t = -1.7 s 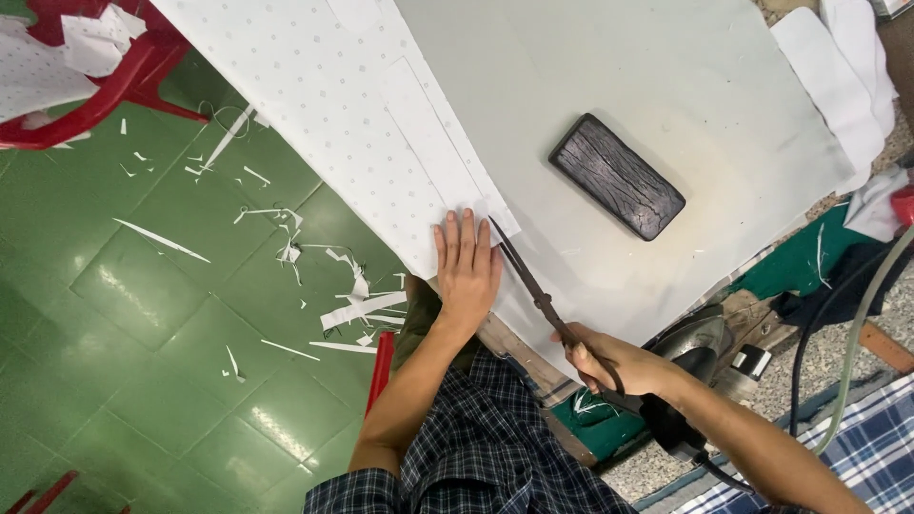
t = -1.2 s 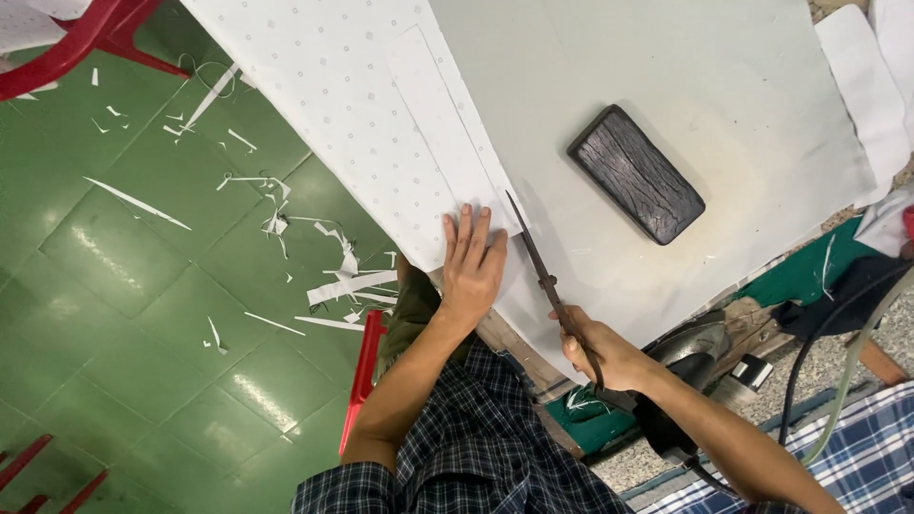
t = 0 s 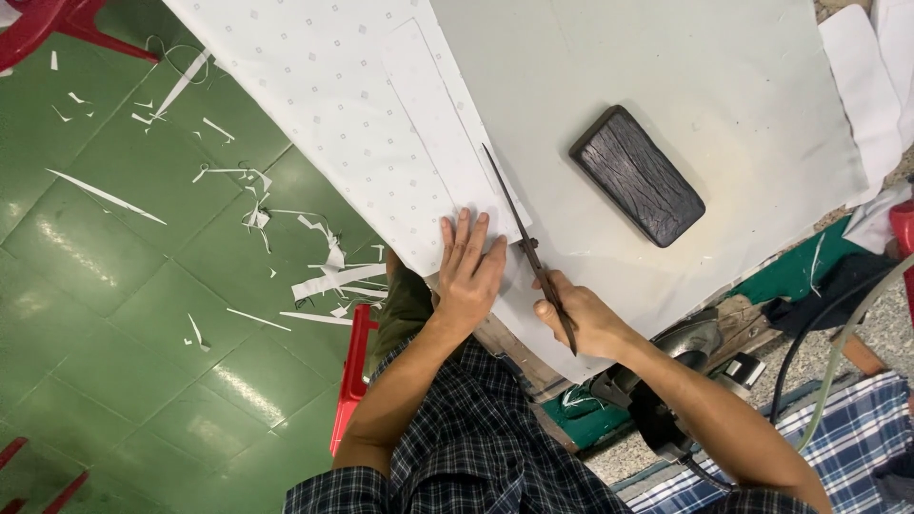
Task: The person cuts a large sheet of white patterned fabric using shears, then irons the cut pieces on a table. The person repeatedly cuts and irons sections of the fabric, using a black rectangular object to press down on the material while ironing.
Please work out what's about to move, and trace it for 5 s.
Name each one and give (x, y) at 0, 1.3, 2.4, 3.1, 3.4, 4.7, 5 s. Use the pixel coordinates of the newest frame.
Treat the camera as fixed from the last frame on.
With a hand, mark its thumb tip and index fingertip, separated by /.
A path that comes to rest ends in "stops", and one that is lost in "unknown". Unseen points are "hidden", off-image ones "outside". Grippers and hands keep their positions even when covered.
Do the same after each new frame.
large dark metal shears: (528, 246) (499, 176) (484, 130) (489, 121) (488, 100) (494, 134) (448, 72)
large white patterned fabric sheet: (357, 107) (339, 86) (319, 53) outside outside outside outside
left hand: (500, 242)/(504, 238) (491, 249)/(494, 245) (487, 253)/(492, 249) (452, 131)/(409, 74) (439, 103)/(380, 9) (439, 142)/(421, 89) (432, 136)/(414, 84)
right hand: (533, 298)/(537, 298) (498, 232)/(512, 245) (485, 173)/(497, 198) (505, 160)/(514, 203) (512, 133)/(528, 198) (514, 174)/(512, 201) (451, 115)/(461, 158)

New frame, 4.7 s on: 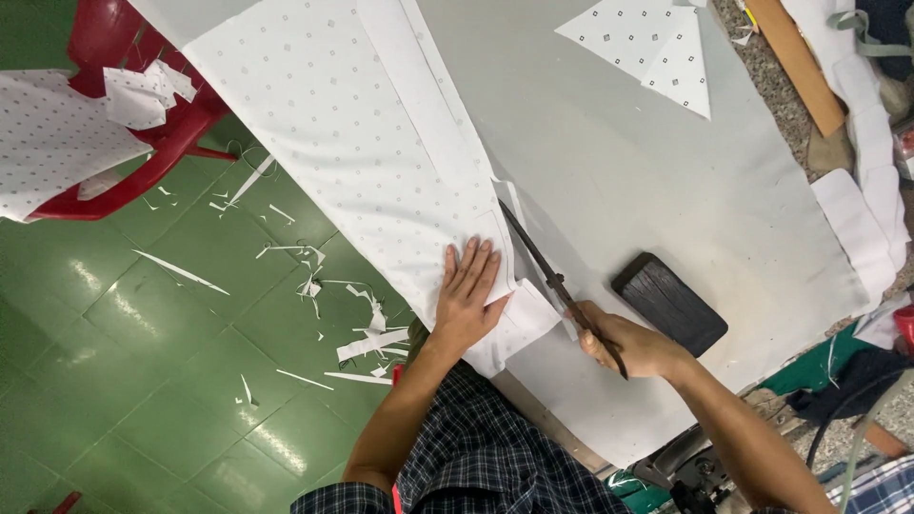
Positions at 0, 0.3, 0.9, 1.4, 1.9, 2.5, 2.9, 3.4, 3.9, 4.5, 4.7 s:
large dark metal shears: (556, 281) (515, 235) (511, 222) (493, 187) (473, 152) (455, 118) (451, 110) (423, 69) (399, 23) (704, 175) (777, 260)
large white patterned fabric sheet: (378, 164) (372, 157) (370, 148) (368, 146) (368, 148) (368, 149) (364, 146) (363, 145) (362, 146) (389, 181) (417, 194)
left hand: (513, 289)/(501, 253) (509, 287)/(498, 253) (506, 288)/(497, 253) (502, 291)/(492, 254) (497, 292)/(490, 256) (494, 294)/(490, 261) (493, 293)/(491, 261) (492, 294)/(490, 265) (491, 293)/(490, 263) (504, 295)/(498, 250) (522, 289)/(527, 245)
right hand: (579, 326)/(568, 326) (530, 285)/(527, 296) (527, 273)/(531, 287) (501, 243)/(515, 254) (491, 208)/(501, 226) (479, 173)/(492, 200) (478, 167)/(488, 199) (441, 138)/(466, 174) (421, 88)/(456, 128) (630, 216)/(639, 217) (693, 277)/(722, 282)

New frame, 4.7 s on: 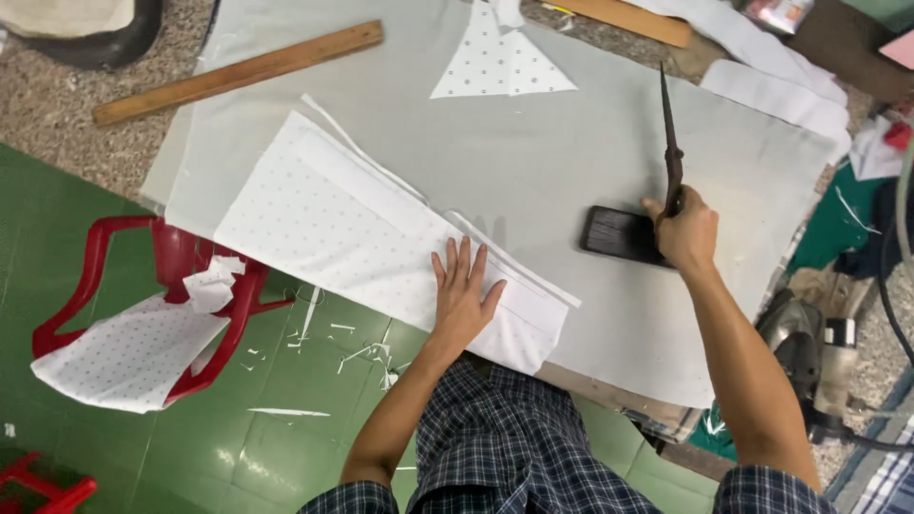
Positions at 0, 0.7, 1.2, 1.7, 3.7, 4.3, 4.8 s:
large dark metal shears: (673, 154) (740, 213) stops
large white patterned fabric sheet: (393, 250) (404, 263) (391, 263) (390, 262) (508, 77) (531, 129) (468, 188)
thin white fabric offcut strip: (436, 210) (451, 212) (455, 221) (362, 31) (370, 1) stops
left hand: (504, 280)/(486, 245) (484, 243)/(502, 215) (428, 170)/(451, 152) (351, 67)/(352, 27) unknown
right hand: (644, 202)/(677, 194) (595, 252)/(636, 234) (473, 295)/(513, 291) (501, 303)/(537, 299) (809, 195)/(846, 207) (694, 288)/(682, 269) (587, 325)/(580, 312)

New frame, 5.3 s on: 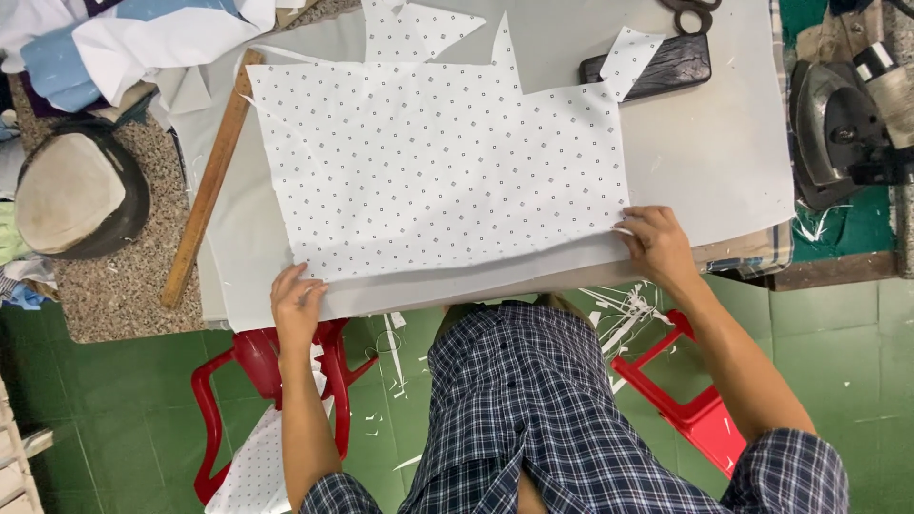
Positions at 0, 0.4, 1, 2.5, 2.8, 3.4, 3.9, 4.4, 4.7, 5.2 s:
steam iron with hose and cord: (843, 128) (843, 128) (843, 128) (843, 128) (843, 128) (865, 114) (765, 146) (746, 144) (749, 147) (649, 185)
left hand: (325, 285)/(321, 283) (324, 247)/(308, 255) (455, 265)/(438, 233) (401, 271)/(378, 246) (403, 271)/(375, 245) (563, 259)/(531, 234) (565, 256)/(535, 232) (586, 242)/(558, 214) stops
right hand: (623, 233)/(618, 224) (609, 198)/(625, 194) (494, 250)/(499, 211) (571, 230)/(581, 191) (714, 170)/(746, 145) (873, 96)/(883, 82) (759, 140)/(775, 111) (746, 139)/(752, 108) (748, 145)/(751, 105) (634, 198)/(637, 161)

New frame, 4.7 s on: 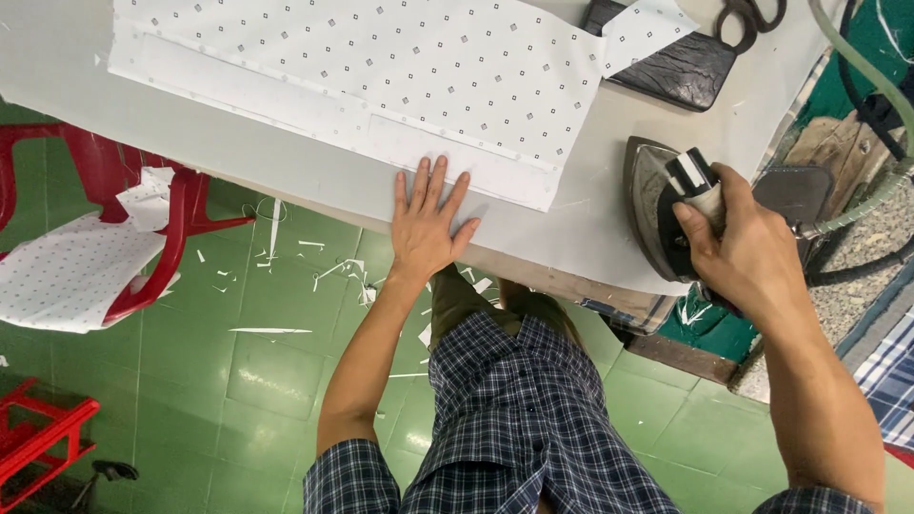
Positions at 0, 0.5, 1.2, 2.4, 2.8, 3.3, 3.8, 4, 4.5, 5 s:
steam iron with hose and cord: (683, 211) (567, 195) (543, 188) (477, 169) (492, 173) (489, 171) (462, 163) (425, 153) (365, 133) (355, 131)
left hand: (479, 216)/(467, 171) (479, 217)/(466, 171) (411, 181)/(391, 136) (273, 123)/(249, 83) (249, 130)/(220, 89) (276, 139)/(259, 97) (270, 135)/(252, 95) (280, 138)/(260, 100) (261, 134)/(235, 91) (209, 118)/(180, 76)
right hand: (681, 209)/(714, 166) (538, 200)/(568, 160) (556, 255)/(555, 196) (456, 207)/(460, 154) (516, 223)/(481, 181) (456, 191)/(467, 140) (422, 176)/(444, 140) (386, 169)/(400, 130) (313, 147)/(326, 105) (293, 147)/(306, 99)

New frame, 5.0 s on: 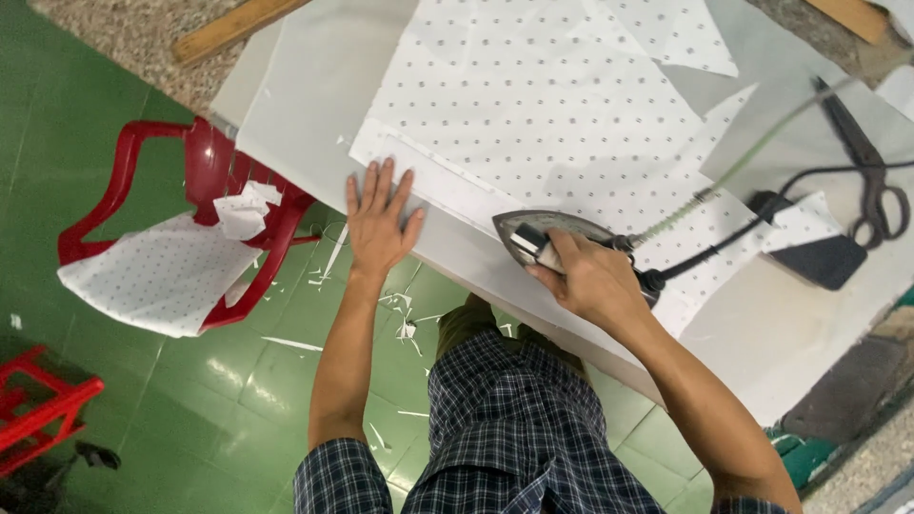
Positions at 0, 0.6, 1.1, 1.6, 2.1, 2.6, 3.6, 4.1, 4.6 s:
black rectangular pressing block: (807, 246) (802, 242) (800, 334) (684, 313) (711, 326) stops
steam iron with hose and cord: (563, 253) (570, 260) (570, 260) (570, 260) (571, 258) (564, 250) (519, 220) (473, 194) (449, 191)
left hand: (424, 206)/(414, 169) (515, 306)/(491, 279) (657, 349)/(649, 317) (601, 364)/(596, 347) (449, 235)/(432, 210) (429, 211)/(418, 171) (393, 188)/(377, 152) (389, 187)/(372, 149) (512, 292)/(504, 280)
right hand: (534, 270)/(550, 231) (794, 283)/(848, 257) (779, 361)/(829, 354) (674, 340)/(685, 305) (601, 327)/(620, 298) (566, 276)/(570, 233) (483, 232)/(499, 195) (427, 206)/(452, 172) (417, 182)/(424, 153)

